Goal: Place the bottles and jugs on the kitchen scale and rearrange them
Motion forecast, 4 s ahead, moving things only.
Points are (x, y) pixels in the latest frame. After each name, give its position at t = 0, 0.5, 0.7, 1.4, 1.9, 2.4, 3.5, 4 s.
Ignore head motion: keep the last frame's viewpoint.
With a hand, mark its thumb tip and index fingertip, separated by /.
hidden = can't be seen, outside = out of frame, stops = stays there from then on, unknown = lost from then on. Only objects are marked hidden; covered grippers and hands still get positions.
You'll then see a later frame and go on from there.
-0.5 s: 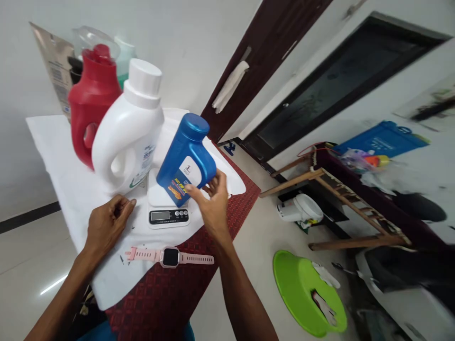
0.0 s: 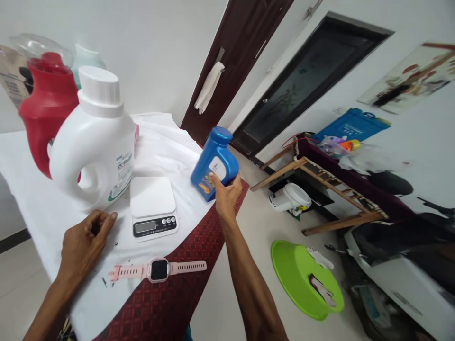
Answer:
blue plastic bottle: (214, 166) (243, 165) (242, 166) (237, 163) stops
white detergent jug with green label: (96, 147) (96, 147) (96, 147) (99, 151) (91, 174) (153, 150) (172, 159) (171, 155)
left hand: (115, 217)/(106, 230) (116, 217)/(106, 231) (115, 216)/(106, 233) (62, 227)/(67, 246) (29, 179)/(40, 178) (49, 175)/(53, 173) (55, 173)/(54, 173) (57, 174)/(51, 177)
right hand: (211, 172)/(222, 172) (238, 166)/(250, 169) (235, 166)/(256, 170) (12, 169)/(45, 183) (58, 173)/(78, 207) (178, 157)/(171, 208) (242, 171)/(208, 177) (187, 172)/(187, 175)

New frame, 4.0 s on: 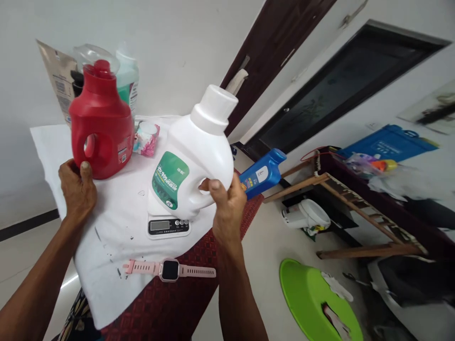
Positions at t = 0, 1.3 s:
white detergent jug with green label: (194, 158) (253, 155)
right hand: (214, 177)/(209, 180) (256, 149)/(250, 160)

